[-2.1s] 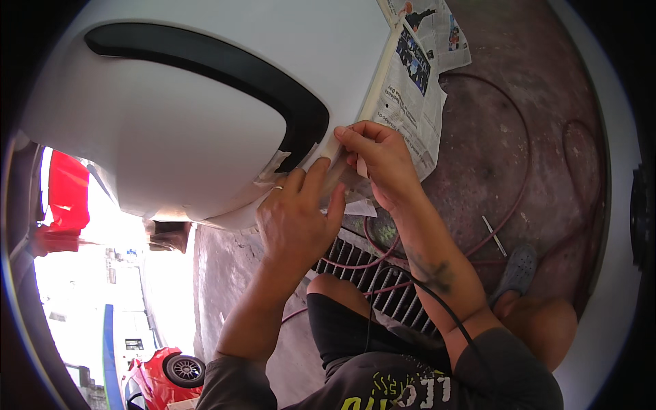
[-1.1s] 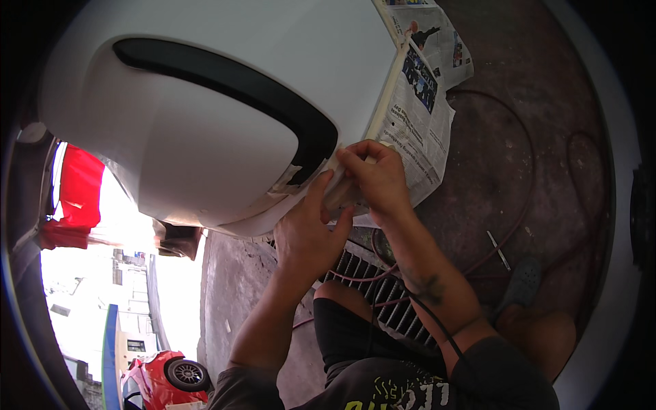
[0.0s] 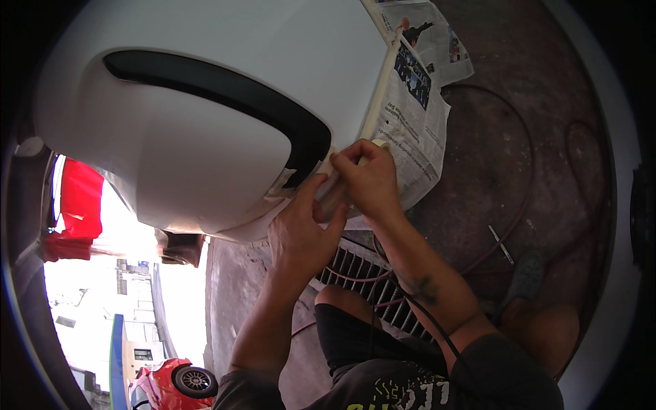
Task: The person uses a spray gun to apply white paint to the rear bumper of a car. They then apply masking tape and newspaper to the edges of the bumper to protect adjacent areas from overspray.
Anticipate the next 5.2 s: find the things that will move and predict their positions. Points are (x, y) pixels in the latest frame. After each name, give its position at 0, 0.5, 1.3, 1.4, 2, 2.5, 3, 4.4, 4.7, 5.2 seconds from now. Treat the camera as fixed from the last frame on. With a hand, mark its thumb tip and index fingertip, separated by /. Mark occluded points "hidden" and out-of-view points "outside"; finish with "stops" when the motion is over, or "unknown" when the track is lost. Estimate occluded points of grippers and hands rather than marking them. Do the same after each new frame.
roll of cream masking tape: (378, 146) (379, 145) (380, 145) (380, 146) (380, 144) (380, 142) (380, 142) (377, 142) (376, 140) (394, 139)
short strip of masking tape: (325, 169) (325, 164) (325, 164) (326, 166) (326, 164) (328, 158) (329, 158) (329, 157) (328, 156) hidden
left hand: (342, 209)/(323, 180) (341, 207)/(323, 177) (345, 206)/(321, 176) (345, 206)/(322, 177) (326, 187)/(315, 176) (332, 173)/(325, 169) (331, 172)/(325, 169) (322, 171)/(317, 167) (300, 172)/(295, 168) (330, 163)/(317, 150)
right hand: (335, 156)/(339, 162) (335, 152)/(340, 160) (335, 154)/(340, 160) (336, 154)/(340, 160) (336, 154)/(339, 161) (336, 151)/(339, 159) (333, 150)/(338, 158) (326, 149)/(328, 149) (337, 140)/(332, 145) (346, 141)/(342, 138)

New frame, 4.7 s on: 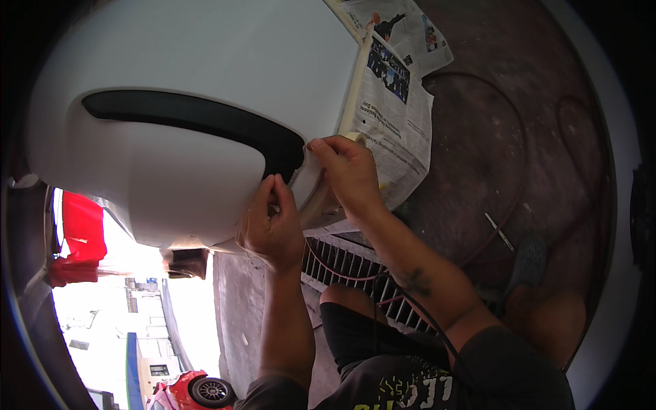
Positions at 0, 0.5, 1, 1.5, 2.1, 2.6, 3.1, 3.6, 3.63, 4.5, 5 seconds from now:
roll of cream masking tape: (354, 140) (372, 137) (359, 142) (362, 138) (485, 216) (519, 246) (491, 221) (401, 159) (388, 167) (350, 195) (349, 194)
slim metal utility knife: (499, 232) (499, 232) (499, 232) (499, 232) (499, 232) (495, 228) (536, 216) (380, 140) (367, 148) (331, 183) (330, 182)
left hand: (281, 180)/(275, 177) (310, 168)/(295, 157) (304, 157)/(288, 146) (300, 166)/(287, 148) (287, 149)/(281, 112) (345, 306)/(332, 288) (344, 314)/(328, 295) stops
right hand: (314, 145)/(311, 150) (324, 145)/(321, 142) (314, 154)/(306, 148) (322, 151)/(317, 144) (396, 119)/(392, 114) (499, 240)/(505, 233) (527, 214)/(533, 216) (385, 150)/(386, 136) (370, 162)/(372, 146) (333, 196)/(333, 178) (331, 194)/(330, 177)

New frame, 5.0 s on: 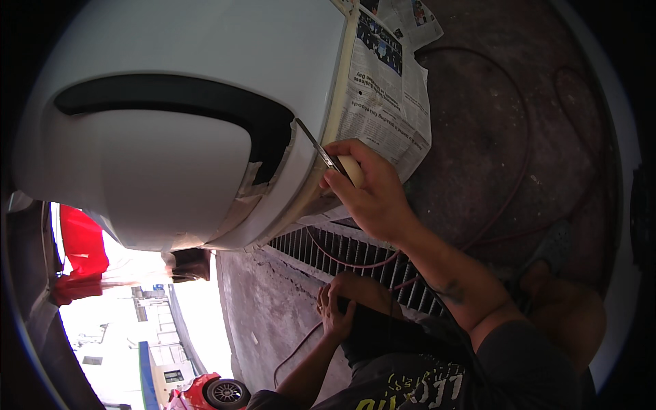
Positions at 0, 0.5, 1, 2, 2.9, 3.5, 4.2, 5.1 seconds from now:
roll of cream masking tape: (348, 171) (352, 158) (345, 171) (332, 197) (447, 117) (478, 183) hidden (397, 175)
slim metal utility knife: (326, 157) (326, 149) (323, 162) (312, 187) (433, 97) (457, 179) hidden (454, 182)
right hand: (328, 172)/(326, 155) (330, 163)/(322, 151) (320, 178)/(317, 165) (308, 204)/(311, 191) (426, 103)/(426, 100) (458, 184)/(463, 178) (449, 197)/(432, 178) (424, 205)/(395, 184)

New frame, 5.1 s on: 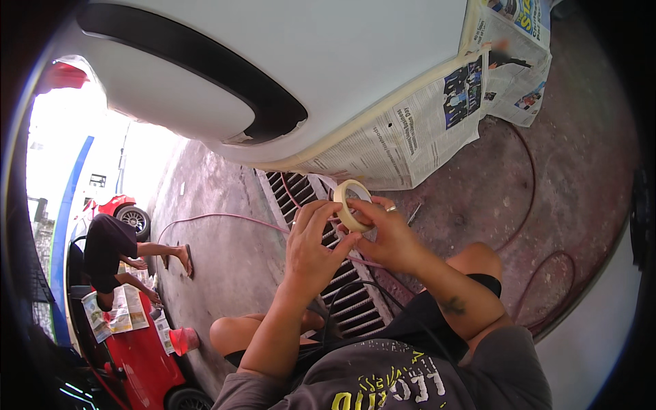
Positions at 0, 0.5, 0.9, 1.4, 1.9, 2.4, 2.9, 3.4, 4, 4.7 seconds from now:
roll of cream masking tape: (353, 205) (357, 222) (353, 236) (341, 243) (364, 220) (350, 201) (390, 149) (296, 189) (297, 170) hidden
short strip of masking tape: hidden hidden hidden hidden (355, 232) (324, 223) (284, 166) (275, 150) (276, 127) (277, 125)
left hand: (353, 236)/(341, 210) (354, 244)/(341, 225) (340, 245)/(332, 237) (327, 252)/(324, 248) (346, 238)/(340, 235) (317, 222)/(311, 221) (268, 172)/(269, 173) (256, 157)/(263, 153) (265, 137)/(284, 134) (264, 132)/(285, 135)
right hand: (351, 239)/(346, 208) (351, 246)/(346, 223) (349, 262)/(341, 238) (338, 270)/(330, 247) (363, 224)/(358, 203) (340, 208)/(322, 192) (352, 171)/(364, 161) (278, 151)/(287, 157) (281, 123)/(288, 138) (281, 118)/(292, 134)

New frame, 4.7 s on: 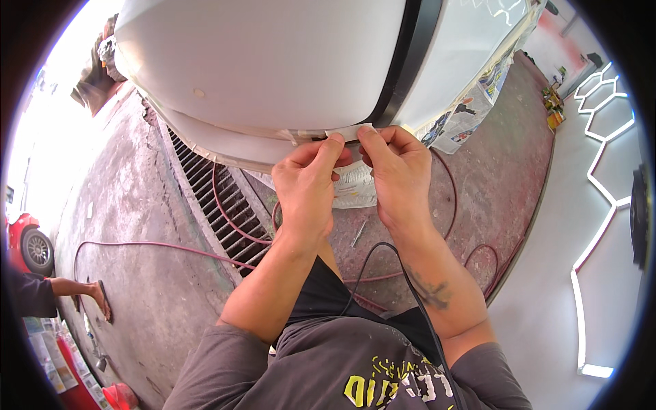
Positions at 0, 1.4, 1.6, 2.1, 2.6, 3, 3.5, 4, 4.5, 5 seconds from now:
roll of cream masking tape: hidden hidden hidden hidden (406, 126) (440, 168) (437, 238) (436, 233) stops
left hand: (336, 135)/(342, 143) (333, 133)/(343, 143) (334, 132)/(344, 143) (331, 131)/(339, 141) (327, 132)/(329, 142) (334, 152)/(327, 133) (349, 163)/(333, 130) (368, 186)/(367, 146) (355, 168)/(366, 117) (328, 177)/(332, 131)
right hand: (362, 127)/(367, 144) (363, 126)/(364, 140) (363, 126)/(365, 139) (364, 124)/(363, 140) (358, 124)/(361, 144) (404, 169)/(409, 184) (415, 236)/(420, 245) (414, 231)/(418, 239) stops

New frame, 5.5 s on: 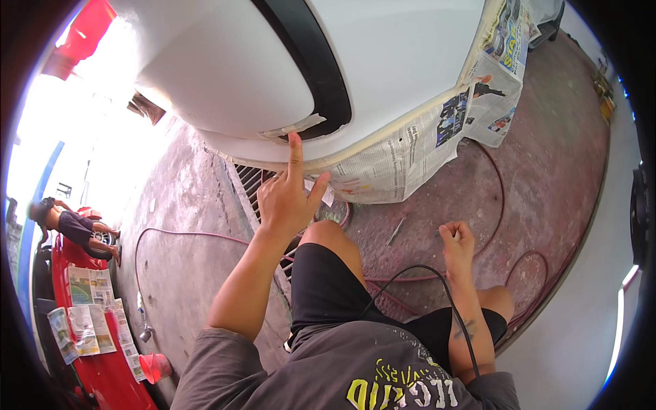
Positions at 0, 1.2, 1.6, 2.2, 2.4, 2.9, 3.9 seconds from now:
roll of cream masking tape: hidden (422, 210) (413, 211) (393, 246) (390, 251) (389, 239) (446, 174)
left hand: (321, 176)/(290, 133) (368, 210)/(364, 191) (399, 235)/(401, 205) (380, 259)/(376, 242) (373, 249)/(373, 241) (371, 247)/(368, 242) (366, 181)/(363, 169)
right hand: (442, 227)/(447, 229) (420, 233)/(426, 207) (400, 240)/(407, 207) (382, 264)/(384, 240) (380, 272)/(380, 247) (387, 254)/(388, 240) (405, 185)/(405, 186)

